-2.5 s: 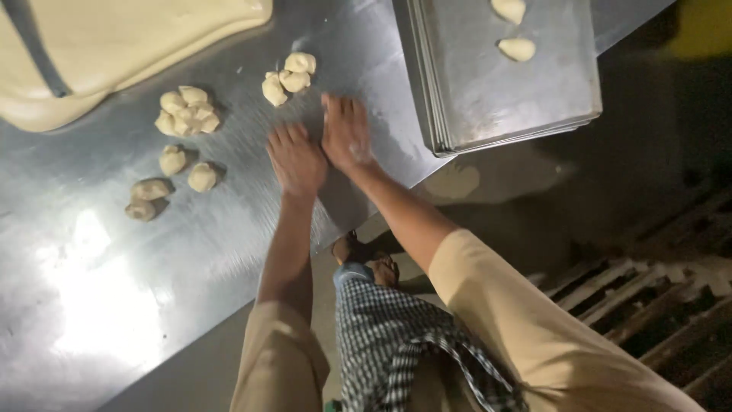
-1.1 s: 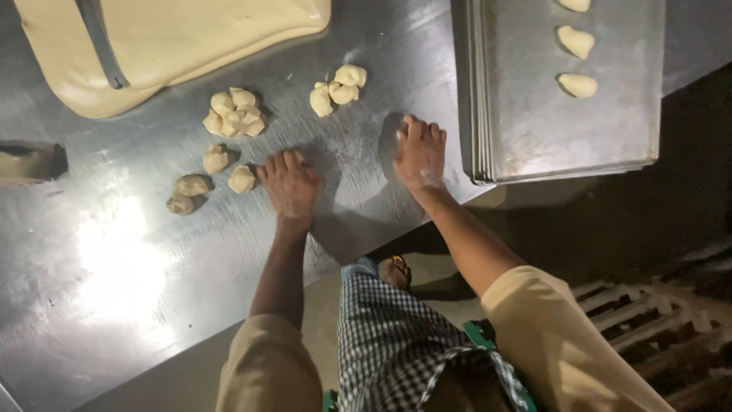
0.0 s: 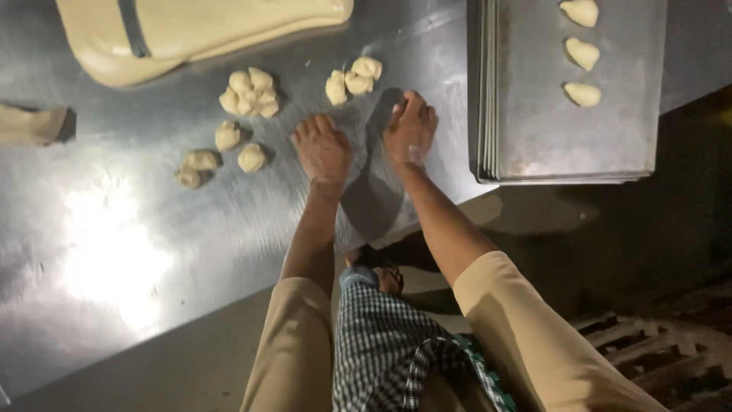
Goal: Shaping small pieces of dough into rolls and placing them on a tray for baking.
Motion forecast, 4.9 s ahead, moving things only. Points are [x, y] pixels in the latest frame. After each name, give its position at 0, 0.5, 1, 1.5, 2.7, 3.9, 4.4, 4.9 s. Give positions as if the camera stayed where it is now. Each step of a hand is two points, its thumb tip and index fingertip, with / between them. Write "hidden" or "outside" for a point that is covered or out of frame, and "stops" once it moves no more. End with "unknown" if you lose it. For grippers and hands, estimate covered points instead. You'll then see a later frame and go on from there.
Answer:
left hand: [334, 143]/[326, 132] [311, 168]/[306, 158] [330, 193]/[326, 185] [318, 153]/[310, 145] [323, 148]/[319, 155] [327, 133]/[311, 108] [332, 149]/[314, 124] [335, 173]/[336, 157]
right hand: [396, 115]/[405, 106] [404, 138]/[408, 125] [396, 159]/[401, 151] [393, 130]/[397, 125] [390, 140]/[396, 137] [382, 133]/[395, 108] [387, 156]/[403, 132] [402, 172]/[407, 155]

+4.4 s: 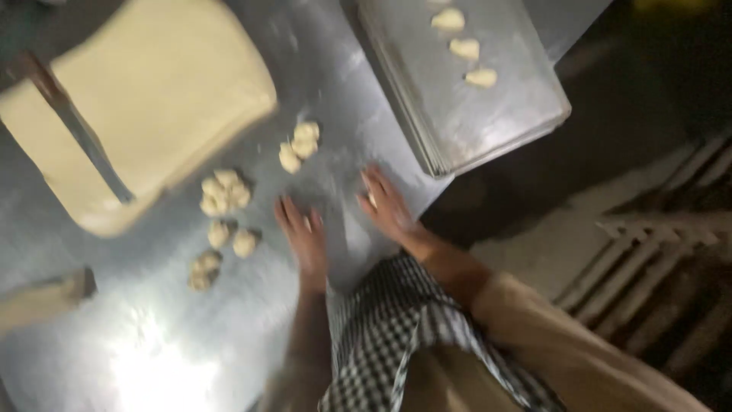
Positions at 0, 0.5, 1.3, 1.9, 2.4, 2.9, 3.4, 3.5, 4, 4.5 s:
small dough piece: [308, 223] [314, 226] [397, 20] [405, 18] stops
small dough piece: [372, 198] [369, 200] outside outside outside stops
small dough piece: [289, 158] [289, 158] [289, 158] [289, 158] [289, 158] [296, 167] [299, 217] [300, 227] [311, 260] [319, 248]
small dough piece: [303, 147] [303, 147] [303, 147] [303, 147] [303, 147] [303, 147] [300, 157] [304, 164] [375, 207] [373, 217]
left hand: [310, 214]/[287, 201] [320, 232]/[315, 219] [410, 18]/[400, 1] [424, 25]/[398, 4] [422, 33]/[406, 16] [313, 169]/[287, 149] [309, 220]/[300, 218] [308, 228]/[302, 225] [315, 258]/[306, 251] [338, 226]/[327, 224]
right hand: [357, 199]/[361, 175] [374, 207]/[370, 192] outside [475, 6]/outside outside [485, 93]/[481, 92] [309, 172]/[292, 156] [307, 177]/[299, 165] [366, 211]/[368, 196] [344, 202]/[341, 189]

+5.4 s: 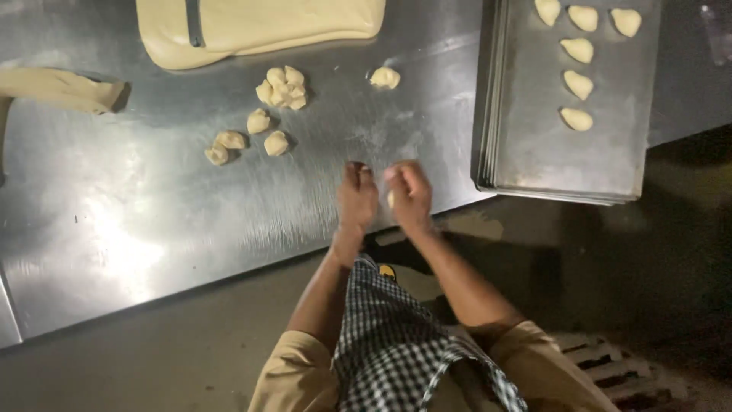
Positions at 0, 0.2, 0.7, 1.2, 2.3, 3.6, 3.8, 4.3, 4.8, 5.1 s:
left hand: [357, 168]/[358, 166] [380, 187]/[382, 191] [331, 170]/[325, 166] [330, 163]/[327, 155] [338, 141]/[333, 129] [361, 175]/[353, 166] [335, 208]/[328, 192] [350, 135]/[343, 125] [321, 187]/[316, 175] [338, 140]/[330, 130]
right hand: [395, 164]/[397, 173] [390, 197]/[395, 204] [405, 214]/[414, 221] [418, 159]/[418, 149] [410, 125]/[414, 115] [403, 156]/[407, 149] [406, 181]/[409, 170] [396, 114]/[403, 108] [414, 168]/[414, 157] [408, 125]/[410, 113]

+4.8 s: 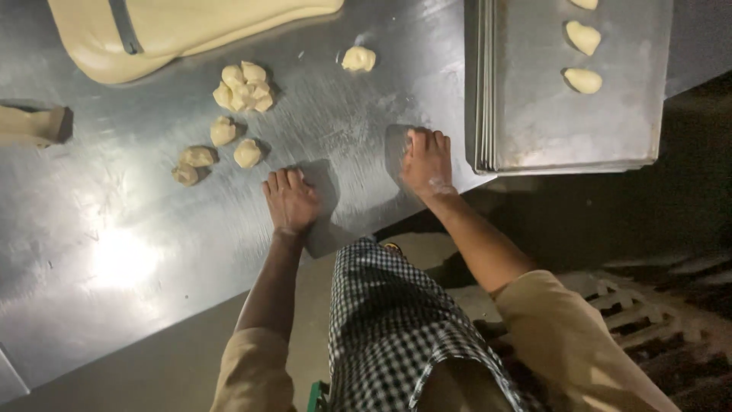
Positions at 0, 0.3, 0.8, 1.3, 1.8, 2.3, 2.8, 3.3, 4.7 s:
left hand: [307, 190]/[299, 178] [317, 136]/[306, 126] [319, 201]/[311, 189] [331, 134]/[323, 127] [326, 174]/[321, 176] [328, 138]/[321, 147] [321, 115]/[315, 119] [320, 108]/[314, 111] [330, 154]/[328, 142]
right hand: [404, 157]/[403, 145] [393, 108]/[394, 95] [401, 164]/[402, 156] [386, 106]/[393, 101] [391, 145]/[395, 140] [374, 126]/[383, 119] [375, 111]/[378, 111] [377, 110]/[381, 107] [382, 152]/[391, 136]

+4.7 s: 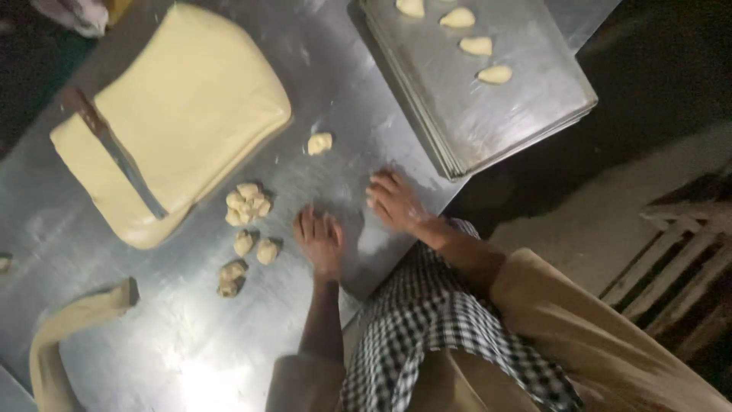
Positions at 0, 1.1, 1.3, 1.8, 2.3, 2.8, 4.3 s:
small dough piece: [319, 143] [319, 143] [319, 143] [316, 146] [361, 174] [406, 201] hidden
small dough piece: [267, 251] [267, 251] [267, 251] [267, 251] [262, 251] [356, 245] hidden
left hand: [331, 223]/[325, 214] [432, 38]/[419, 22] [432, 34]/[418, 21] [354, 99]/[330, 93] [289, 215]/[275, 218] [369, 251]/[363, 243] [306, 185]/[297, 185]
right hand: [370, 202]/[372, 186] outside outside [550, 13]/outside [536, 119]/[534, 117] [387, 203]/[386, 189] [352, 157]/[349, 142]

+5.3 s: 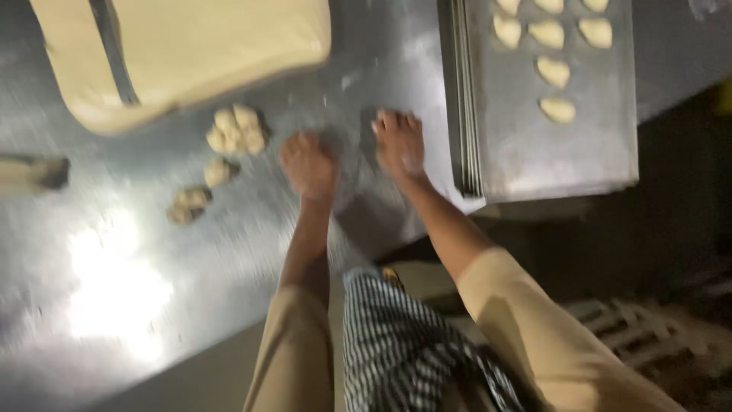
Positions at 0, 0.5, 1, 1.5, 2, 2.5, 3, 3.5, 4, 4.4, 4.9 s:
small dough piece: hidden hidden [379, 129] [385, 133] [390, 136] [396, 139] hidden hidden hidden hidden hidden
left hand: [319, 146]/[311, 140] [302, 221]/[291, 209] [317, 165]/[311, 157] [296, 186]/[288, 177] [314, 181]/[309, 175] [298, 186]/[291, 177] [320, 203]/[317, 193] [316, 166]/[309, 156] [309, 221]/[304, 212] [314, 159]/[306, 150] [319, 196]/[314, 200]
right hand: [375, 123]/[379, 116] [402, 181]/[398, 170] [382, 128]/[385, 123] [398, 154]/[401, 142] [380, 152]/[385, 139] [397, 147]/[396, 133] [389, 168]/[389, 158] [387, 129]/[390, 122] [402, 184]/[401, 177] [384, 129]/[388, 121] [388, 175]/[393, 171]

